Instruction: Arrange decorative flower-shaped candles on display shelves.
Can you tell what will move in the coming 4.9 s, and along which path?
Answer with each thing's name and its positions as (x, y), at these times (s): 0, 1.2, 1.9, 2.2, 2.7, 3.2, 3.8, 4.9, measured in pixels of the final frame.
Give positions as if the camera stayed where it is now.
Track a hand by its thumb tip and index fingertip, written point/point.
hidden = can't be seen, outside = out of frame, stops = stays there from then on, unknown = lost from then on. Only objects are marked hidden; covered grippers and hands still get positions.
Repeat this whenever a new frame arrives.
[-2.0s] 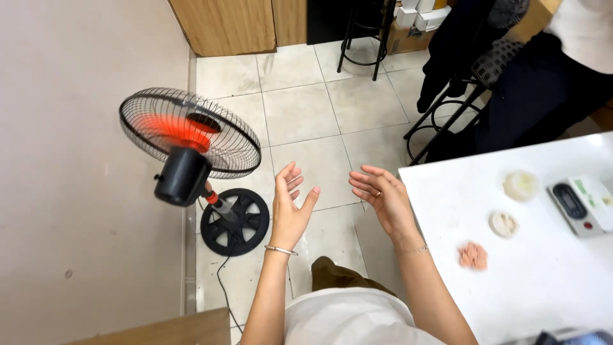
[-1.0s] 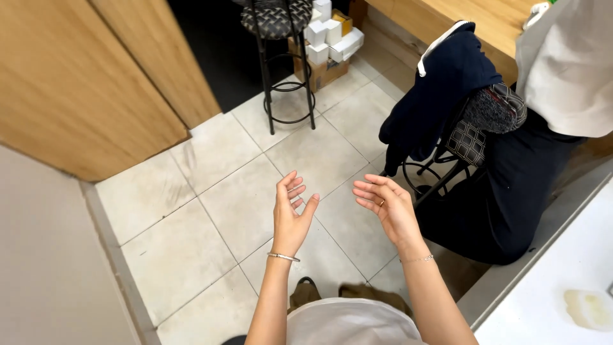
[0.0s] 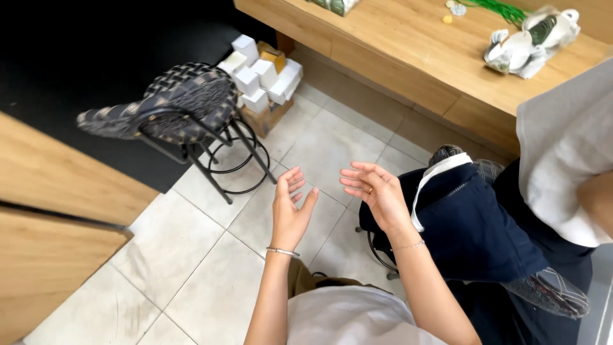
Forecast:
blue and white daisy candle: (458, 9) (458, 9) (458, 9) (458, 9) (454, 10) outside outside outside
left hand: (317, 190)/(297, 169) (381, 25)/(382, 12) outside outside outside outside outside outside
right hand: (364, 171)/(353, 165) (426, 38)/(424, 35) (467, 14)/(471, 18) (448, 22)/(466, 17) (444, 20)/(461, 15) outside outside outside

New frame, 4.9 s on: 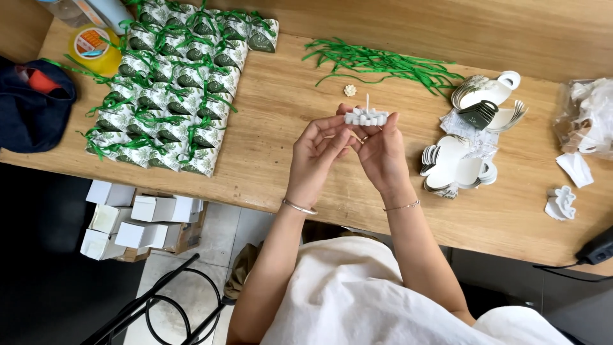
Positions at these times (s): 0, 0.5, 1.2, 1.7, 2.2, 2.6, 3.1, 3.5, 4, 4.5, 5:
blue and white daisy candle: (367, 117) (330, 132) (130, 312) outside outside outside outside outside outside outside outside
left hand: (343, 134)/(343, 120) (340, 155)/(311, 126) (171, 306)/(113, 306) outside outside outside outside outside outside outside outside
right hand: (399, 114)/(357, 108) (353, 112)/(315, 109) (157, 251)/(121, 261) outside outside outside outside outside outside outside outside

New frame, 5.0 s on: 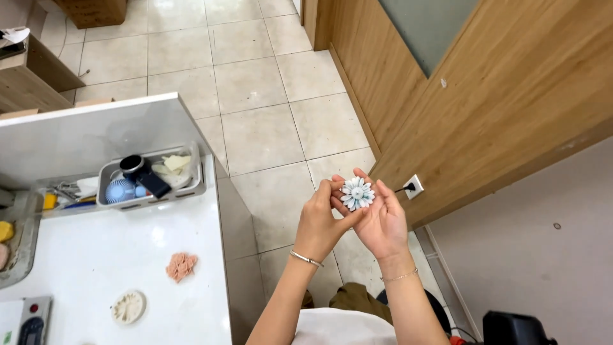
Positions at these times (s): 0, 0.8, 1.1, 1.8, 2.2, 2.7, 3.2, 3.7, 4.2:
blue and white daisy candle: (357, 194) (338, 8) outside outside outside outside outside outside outside
left hand: (364, 210)/(340, 188) (343, 23)/(326, 13) outside outside outside outside outside outside outside
right hand: (380, 181)/(355, 169) (349, 6)/(331, 6) outside outside outside outside outside outside outside

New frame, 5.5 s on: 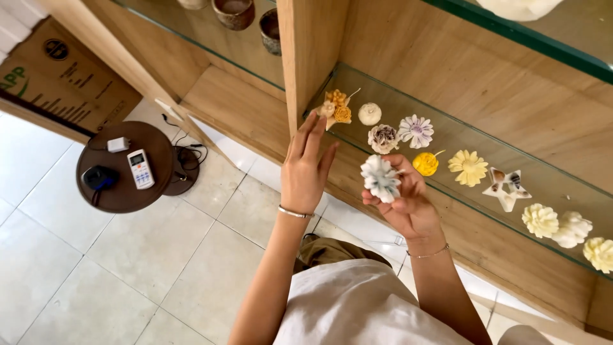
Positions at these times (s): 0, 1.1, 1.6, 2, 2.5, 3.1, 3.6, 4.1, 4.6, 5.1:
blue and white daisy candle: (380, 178) (344, 129) (327, 111) (323, 106) stops
small round white candle: (370, 114) (370, 114) (370, 114) (370, 114) (370, 114) (377, 95) (374, 85) stops
purple and cream ruffled flower candle: (383, 138) (383, 138) (383, 138) (383, 138) (383, 138) (383, 138) (383, 138) (358, 118) stops
lavender daisy candle: (416, 130) (416, 130) (416, 130) (416, 130) (416, 130) (416, 130) (416, 130) (416, 130) (416, 130) (410, 117)
left hand: (335, 144)/(323, 117) (318, 123)/(325, 101) (299, 132)/(304, 113) (312, 136)/(316, 117) (316, 151)/(325, 137) (302, 154)/(308, 145) (309, 153)/(315, 144) (317, 161)/(323, 154) stops
right hand: (396, 205)/(382, 159) (336, 150)/(362, 130) (319, 128)/(346, 115) (341, 139)/(358, 130) (362, 133)/(401, 135) (363, 99)/(386, 89) (354, 135)/(398, 96) (342, 132)/(366, 91) (342, 139)/(391, 89) (391, 123)/(425, 95)

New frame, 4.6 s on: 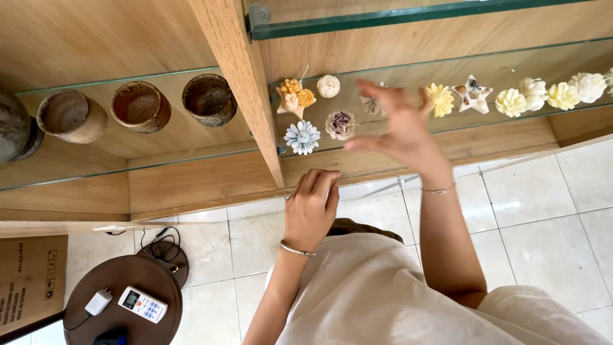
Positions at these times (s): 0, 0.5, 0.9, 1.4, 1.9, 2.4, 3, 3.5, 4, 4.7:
lavender daisy candle: (374, 101) (379, 90) (364, 82) stops
small bright yellow round candle: hidden hidden hidden (401, 120) (371, 124) stops
yellow daisy candle: (439, 100) (439, 100) (439, 100) (439, 100) (439, 100) (437, 98) (400, 81) stops
white star candle with shells: (472, 95) (472, 95) (472, 95) (472, 95) (472, 95) (472, 95) (472, 95) (472, 94) (424, 112) (408, 115)
left hand: (335, 185)/(336, 176) (334, 187)/(335, 177) (335, 187)/(336, 177) (348, 185)/(349, 177) (349, 188)/(350, 181) (359, 190)/(360, 182) (348, 191)/(353, 181) (357, 191)/(360, 183) (358, 194)/(360, 187) (360, 204)/(364, 200)
right hand: (344, 153)/(357, 83) (367, 107)/(382, 66) (350, 102)/(373, 62) (393, 131)/(412, 96) (368, 137)/(387, 96) (425, 116)/(446, 69) (391, 96)/(407, 50) (441, 105)/(492, 66) (413, 113)/(438, 79) (473, 114)/(526, 80)

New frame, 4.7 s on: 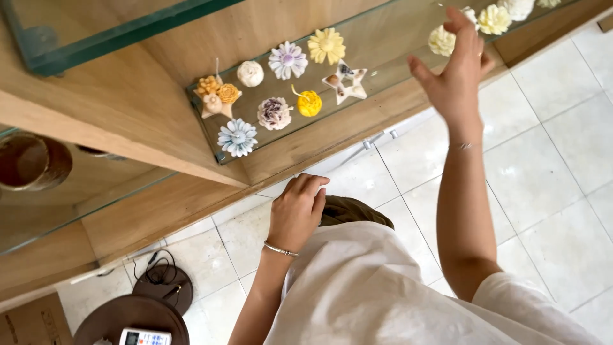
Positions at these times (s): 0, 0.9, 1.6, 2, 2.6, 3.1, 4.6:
cream layered flower candle: (443, 40) (373, 30) (364, 29) stops
white bear-shaped candle: (468, 18) (468, 18) (470, 21) (453, 28) (388, 55) (384, 56) (386, 63)
left hand: (323, 190)/(325, 184) (382, 122)/(378, 114) (420, 108)/(422, 92) (415, 119)/(413, 111) (406, 135)/(412, 127) (401, 151)/(408, 145) (428, 120)/(433, 113)
right hand: (411, 64)/(453, 15) (367, 50)/(368, 2) (446, 42)/outside (442, 31)/(453, 0) (372, 59)/(394, 11) (360, 55)/(387, 16) (428, 19)/outside

